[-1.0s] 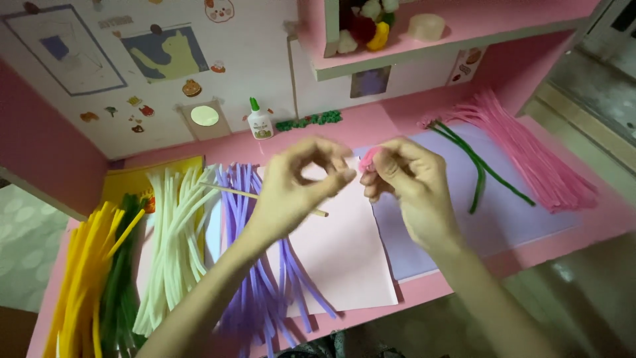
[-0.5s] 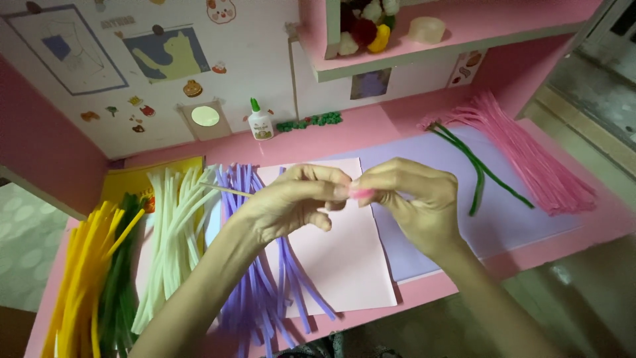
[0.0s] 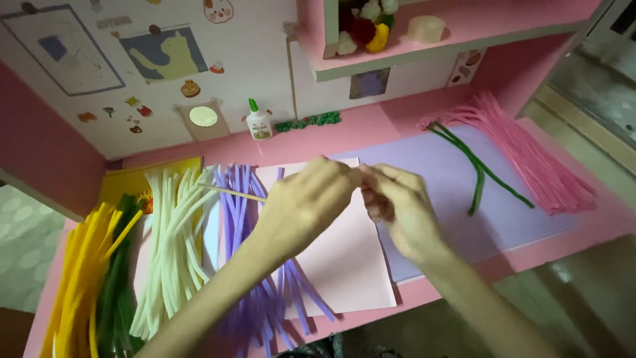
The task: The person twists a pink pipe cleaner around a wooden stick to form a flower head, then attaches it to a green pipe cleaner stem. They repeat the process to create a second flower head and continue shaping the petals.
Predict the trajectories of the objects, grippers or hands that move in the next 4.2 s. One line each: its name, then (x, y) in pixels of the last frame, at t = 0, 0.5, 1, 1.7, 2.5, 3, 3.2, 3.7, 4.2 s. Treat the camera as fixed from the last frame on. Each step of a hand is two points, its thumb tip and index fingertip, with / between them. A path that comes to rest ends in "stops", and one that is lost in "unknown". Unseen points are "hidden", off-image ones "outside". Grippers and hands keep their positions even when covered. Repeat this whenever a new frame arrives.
small twisted pink pipe cleaner: (364, 188) (370, 183) (352, 165) (310, 187) (313, 178) (311, 183) (311, 186) (310, 188) (313, 182)
left hand: (354, 181)/(356, 185) (355, 178)/(361, 184) (342, 168)/(341, 162) (303, 184)/(303, 187) (299, 179)/(302, 184) (300, 187)/(306, 188) (302, 187)/(308, 189) (307, 197)/(310, 195) (304, 185)/(311, 189)
right hand: (364, 171)/(360, 185) (362, 179)/(367, 173) (346, 165)/(349, 160) (309, 193)/(306, 189) (315, 177)/(308, 180) (315, 186)/(312, 183) (314, 189)/(312, 187) (316, 193)/(313, 192) (315, 185)/(309, 181)

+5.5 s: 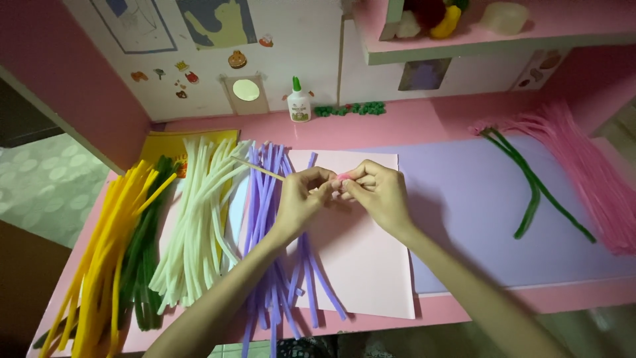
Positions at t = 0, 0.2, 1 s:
left hand: (347, 185)/(347, 183) (345, 179)/(344, 177) (340, 171)/(340, 172)

